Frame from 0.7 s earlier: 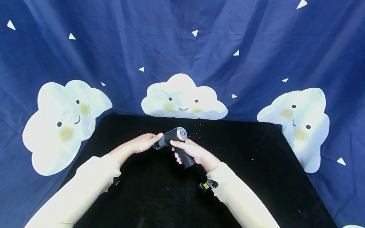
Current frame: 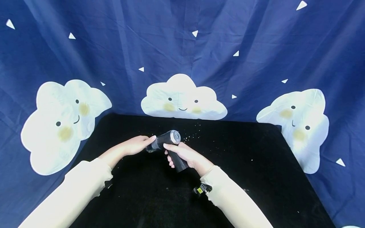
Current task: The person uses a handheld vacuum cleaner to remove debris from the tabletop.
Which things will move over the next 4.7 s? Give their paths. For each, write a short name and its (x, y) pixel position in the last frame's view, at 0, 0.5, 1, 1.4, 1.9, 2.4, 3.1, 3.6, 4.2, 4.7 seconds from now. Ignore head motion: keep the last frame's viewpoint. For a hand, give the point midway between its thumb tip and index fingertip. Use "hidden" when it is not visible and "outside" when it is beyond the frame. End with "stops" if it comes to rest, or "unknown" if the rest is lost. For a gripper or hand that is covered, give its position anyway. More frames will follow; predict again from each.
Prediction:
black handheld vacuum cleaner: (165, 141) (159, 143) (157, 145) (156, 147) (154, 148) (151, 150) (155, 141) (157, 140) (154, 142) (153, 141)
left hand: (152, 141) (146, 144) (142, 147) (141, 151) (139, 150) (136, 153) (141, 142) (143, 140) (140, 143) (140, 143)
right hand: (163, 151) (157, 153) (154, 155) (154, 157) (151, 158) (149, 161) (152, 151) (152, 149) (150, 151) (150, 151)

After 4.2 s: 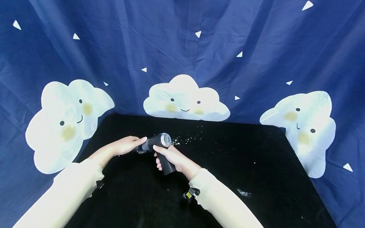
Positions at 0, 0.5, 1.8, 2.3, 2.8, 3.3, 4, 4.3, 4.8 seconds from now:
black handheld vacuum cleaner: (156, 142) (155, 142) (162, 136) (167, 130) (173, 129) (173, 130) (170, 133) (166, 135) (164, 136)
left hand: (142, 143) (141, 143) (149, 137) (155, 130) (162, 129) (162, 130) (157, 133) (154, 134) (151, 137)
right hand: (152, 152) (151, 152) (157, 145) (163, 139) (169, 137) (170, 138) (165, 141) (163, 143) (160, 145)

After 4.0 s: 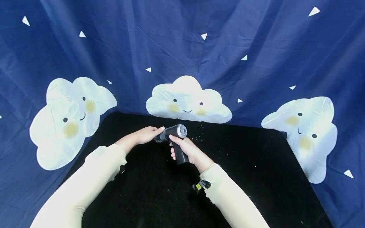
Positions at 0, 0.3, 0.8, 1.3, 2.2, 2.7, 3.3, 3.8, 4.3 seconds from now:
black handheld vacuum cleaner: (172, 133) (169, 135) (166, 136) (171, 127) (171, 126) (172, 127) (181, 125) (184, 127) (187, 126)
left hand: (160, 133) (157, 134) (153, 136) (158, 126) (161, 125) (161, 125) (170, 125) (173, 126) (176, 126)
right hand: (168, 142) (165, 143) (163, 145) (166, 135) (166, 134) (167, 133) (178, 134) (182, 134) (185, 134)

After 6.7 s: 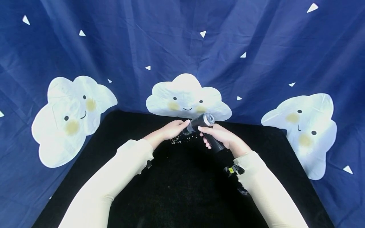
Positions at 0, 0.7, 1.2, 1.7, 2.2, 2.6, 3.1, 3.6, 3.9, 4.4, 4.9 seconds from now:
black handheld vacuum cleaner: (200, 124) (201, 126) (202, 127) (203, 128) (199, 129) (197, 130) (203, 128) stops
left hand: (187, 125) (188, 126) (189, 128) (190, 130) (186, 129) (184, 131) (189, 130) (190, 131) (190, 129) (190, 131) (189, 132)
right hand: (199, 133) (199, 135) (201, 136) (203, 138) (198, 138) (196, 140) (202, 138) stops

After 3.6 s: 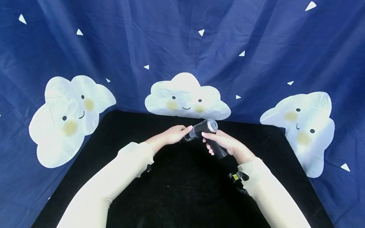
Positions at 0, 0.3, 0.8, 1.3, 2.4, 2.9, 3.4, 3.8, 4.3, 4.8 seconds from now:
black handheld vacuum cleaner: (203, 129) (202, 127) (203, 129) (204, 129) (205, 136) (207, 136) (195, 134) (190, 136) (186, 137) (193, 129)
left hand: (189, 130) (189, 128) (189, 131) (188, 131) (188, 143) (189, 143) (179, 137) (174, 138) (170, 140) (177, 133)
right hand: (202, 139) (201, 137) (202, 139) (202, 139) (206, 147) (208, 147) (194, 143) (188, 145) (184, 146) (191, 139)

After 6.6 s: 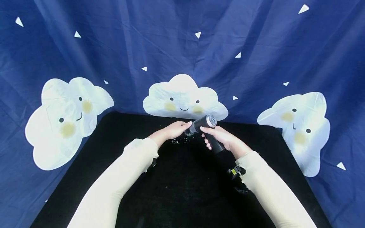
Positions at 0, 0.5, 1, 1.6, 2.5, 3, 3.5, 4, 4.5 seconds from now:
black handheld vacuum cleaner: (202, 125) (204, 122) (209, 122) (209, 123) (205, 124) (206, 124) (206, 124) (211, 125) (208, 125)
left hand: (189, 126) (193, 123) (197, 123) (195, 126) (191, 127) (191, 128) (192, 127) (196, 129) (193, 128)
right hand: (201, 133) (204, 131) (207, 131) (207, 132) (204, 132) (205, 133) (205, 132) (211, 134) (207, 134)

